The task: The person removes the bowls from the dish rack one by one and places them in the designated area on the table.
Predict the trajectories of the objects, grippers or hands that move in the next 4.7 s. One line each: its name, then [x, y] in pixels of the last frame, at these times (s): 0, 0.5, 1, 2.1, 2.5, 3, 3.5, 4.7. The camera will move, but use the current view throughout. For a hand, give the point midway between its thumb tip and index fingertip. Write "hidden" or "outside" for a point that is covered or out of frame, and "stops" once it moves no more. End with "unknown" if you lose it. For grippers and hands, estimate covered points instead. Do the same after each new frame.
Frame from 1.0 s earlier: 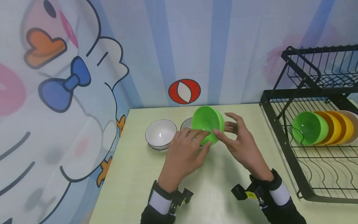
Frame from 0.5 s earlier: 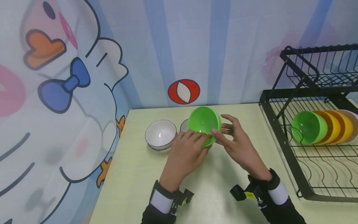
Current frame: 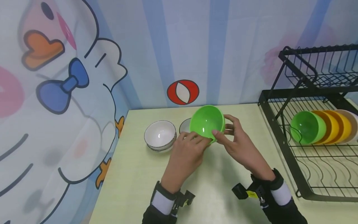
green plastic bowl: [208, 124] [219, 129] [230, 139] [230, 136] stops
left hand: [207, 140] [213, 144] [223, 151] [228, 144] [233, 144] [238, 145] [241, 147] [249, 155]
right hand: [216, 121] [226, 116] [240, 111] [238, 113] [239, 114] [250, 112] [272, 109] [307, 118]

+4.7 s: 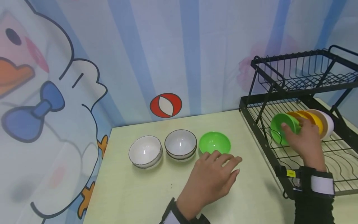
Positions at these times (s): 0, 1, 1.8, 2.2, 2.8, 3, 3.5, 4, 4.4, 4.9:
green plastic bowl: [284, 129] [284, 129] [285, 127] [289, 125] [281, 126] [279, 126] [277, 125] [276, 124] [257, 125] [241, 126]
left hand: [234, 161] [236, 163] [235, 162] [231, 159] [221, 152] [218, 150] [217, 150] [216, 148] [215, 148] [212, 147]
right hand: [283, 119] [286, 125] [283, 126] [285, 125] [282, 122] [280, 121] [279, 121] [276, 119] [258, 119] [244, 118]

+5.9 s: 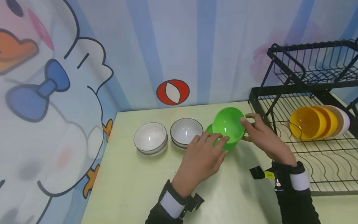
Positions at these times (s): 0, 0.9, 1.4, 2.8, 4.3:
green plastic bowl: [229, 125] [223, 130] [221, 135] stops
left hand: [223, 142] [217, 146] [217, 146] [219, 142] [227, 144]
right hand: [237, 116] [231, 123] [233, 121] [230, 122] [255, 117]

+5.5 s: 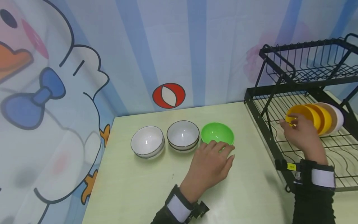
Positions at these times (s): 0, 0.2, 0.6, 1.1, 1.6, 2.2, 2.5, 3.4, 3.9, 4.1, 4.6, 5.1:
right hand: [278, 116] [283, 116] [298, 118] [305, 118] [305, 120] [302, 121] [302, 121] [302, 124] stops

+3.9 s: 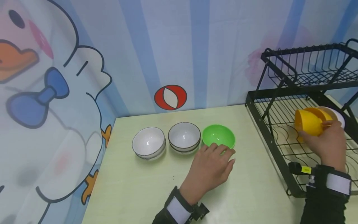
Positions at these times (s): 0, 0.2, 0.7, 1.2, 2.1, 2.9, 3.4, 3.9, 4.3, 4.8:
yellow plastic bowl: [308, 123] [309, 123] [310, 124] [309, 123] [296, 120] [278, 118] [262, 117] [243, 119] [228, 123] [214, 129]
left hand: [228, 152] [228, 152] [228, 152] [228, 151] [225, 148] [219, 144] [211, 142] [203, 139] [200, 138] [194, 140]
right hand: [305, 127] [306, 127] [307, 129] [306, 127] [302, 118] [287, 116] [271, 115] [250, 116] [236, 118] [223, 123]

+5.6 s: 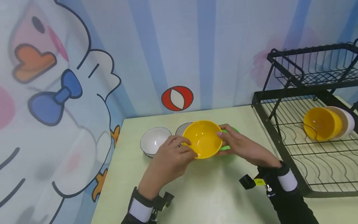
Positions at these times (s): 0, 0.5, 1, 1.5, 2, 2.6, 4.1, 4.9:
yellow plastic bowl: [202, 139] [186, 147] [174, 160] [152, 180] [154, 183] [158, 181] stops
left hand: [194, 155] [192, 162] [179, 169] [170, 171] [172, 172] [174, 164] [182, 155] [189, 152]
right hand: [211, 131] [210, 133] [210, 133] [212, 133] [213, 132] [213, 133] [217, 134] [229, 128]

